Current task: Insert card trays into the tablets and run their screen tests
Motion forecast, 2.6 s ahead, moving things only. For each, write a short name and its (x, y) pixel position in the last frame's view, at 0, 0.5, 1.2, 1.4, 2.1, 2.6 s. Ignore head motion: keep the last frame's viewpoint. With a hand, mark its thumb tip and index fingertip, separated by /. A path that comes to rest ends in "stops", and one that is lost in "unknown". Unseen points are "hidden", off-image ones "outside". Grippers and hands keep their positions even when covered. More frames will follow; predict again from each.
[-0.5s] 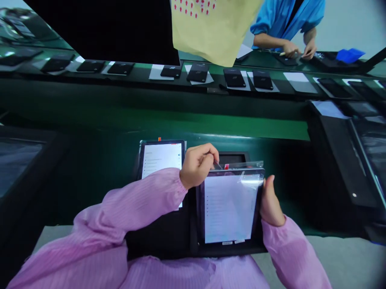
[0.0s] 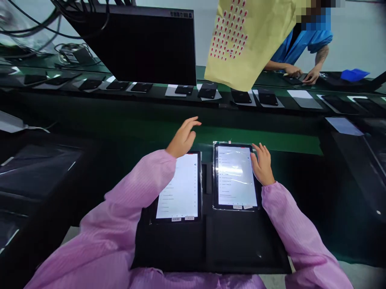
left hand: (194, 133)/(202, 125) (145, 148)/(155, 143) (168, 220)/(147, 186) (168, 219)/(147, 187) (202, 222)/(190, 182) (225, 219)/(216, 177)
right hand: (251, 151)/(252, 143) (240, 141)/(240, 139) (172, 146)/(181, 149) (171, 146)/(181, 149) (255, 145)/(264, 151) (231, 139)/(233, 143)

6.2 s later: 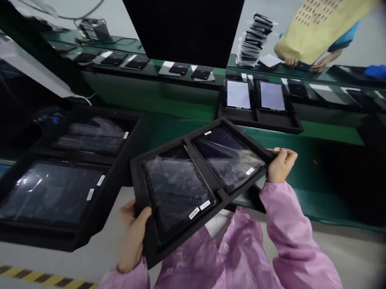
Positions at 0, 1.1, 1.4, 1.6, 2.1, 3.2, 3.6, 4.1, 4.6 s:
black foam tray: (204, 178) (235, 185) stops
black tablet with protective film: (176, 189) (206, 182) stops
black tablet with protective film: (229, 157) (261, 184) stops
small red and white SIM card: (278, 149) (272, 162) (272, 162) (277, 163) (281, 196) hidden hidden (277, 180) (280, 175)
small black oval tool: hidden (224, 154) (224, 154) (223, 153) (198, 175) (186, 179) (189, 185) hidden hidden
left hand: (147, 209)/(136, 203) (226, 154)/(224, 153) (226, 154)/(224, 151) (227, 152)/(224, 148) (201, 172)/(202, 166) (189, 174)/(191, 168) (191, 178)/(194, 171) (230, 188)/(231, 179) (226, 179)/(226, 164)
right hand: (284, 148)/(283, 151) (274, 161)/(272, 163) (275, 162)/(274, 163) (281, 163)/(280, 163) (285, 195)/(283, 196) (264, 194)/(262, 197) (272, 198)/(270, 200) (278, 181)/(277, 181) (284, 175)/(283, 177)

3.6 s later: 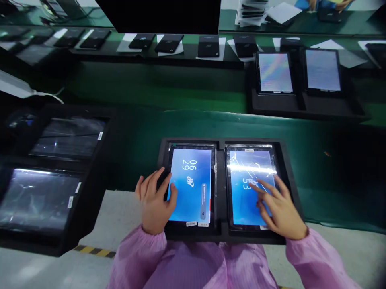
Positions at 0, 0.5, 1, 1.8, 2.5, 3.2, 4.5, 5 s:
black tablet with protective film: (190, 186) (190, 186) (190, 186) (190, 186) (190, 186) (178, 185) (169, 188) (171, 191)
small red and white SIM card: hidden (272, 184) (275, 181) (268, 173) (265, 173) (206, 139) (159, 150) (158, 152)
left hand: (171, 184)/(173, 176) (210, 199)/(213, 188) (211, 184)/(212, 167) (191, 161)/(195, 152) (200, 167)/(201, 157) (164, 151)/(169, 158) (153, 147)/(151, 144) (154, 148)/(154, 148)
right hand: (262, 205)/(260, 208) (273, 185)/(271, 185) (280, 181)/(278, 183) (271, 173)/(268, 174) (269, 173)/(267, 176) (212, 138)/(208, 136) (164, 147)/(162, 151) (165, 150)/(161, 156)

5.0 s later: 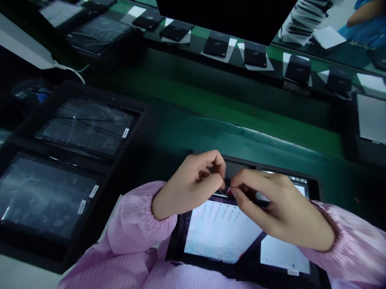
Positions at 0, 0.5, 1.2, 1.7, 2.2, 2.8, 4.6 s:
black tablet with protective film: (221, 229) (224, 227) (227, 226) (227, 225) (230, 226) (229, 171) (229, 171)
black tablet with protective film: (285, 225) (285, 225) (285, 225) (285, 225) (285, 225) (285, 225) (364, 250)
small red and white SIM card: (229, 191) (228, 190) hidden hidden hidden (361, 180) outside
left hand: (218, 180)/(220, 181) (217, 176)/(220, 180) (217, 173)/(221, 178) (216, 171)/(218, 175) (218, 169)/(222, 174) unknown
right hand: (240, 191)/(236, 199) (235, 192)/(237, 201) (234, 186)/(242, 198) (231, 185)/(238, 197) (234, 183)/(237, 190) (373, 178)/(367, 183) outside

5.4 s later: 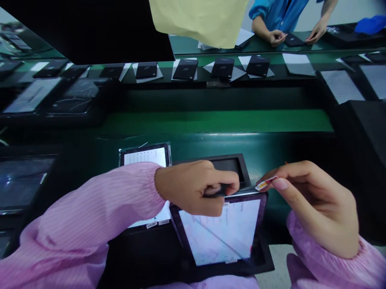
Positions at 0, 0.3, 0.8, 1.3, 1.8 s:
black tablet with protective film: (222, 228) (219, 231) (203, 239) (200, 235) (201, 234)
small red and white SIM card: (264, 185) (260, 180) (208, 198) (205, 198) (205, 196)
small black oval tool: (214, 191) (213, 183) (175, 200) stops
left hand: (217, 202)/(226, 200) (222, 200)/(216, 186) (198, 200)/(194, 204) (193, 195)/(193, 198) (194, 193)/(193, 198)
right hand: (272, 183)/(271, 185) (268, 179)/(268, 181) (213, 194)/(215, 200) (213, 196)/(219, 212) (210, 199)/(215, 205)

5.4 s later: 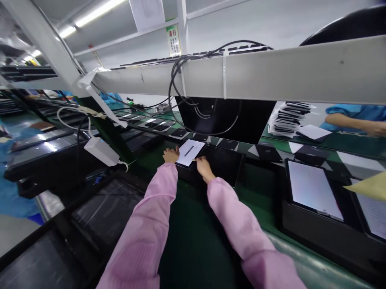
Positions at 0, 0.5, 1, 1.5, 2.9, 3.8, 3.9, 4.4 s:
black tablet with protective film: (189, 153) (204, 181) (246, 262) outside hidden hidden hidden hidden
small red and white SIM card: hidden hidden (291, 287) outside hidden hidden hidden hidden

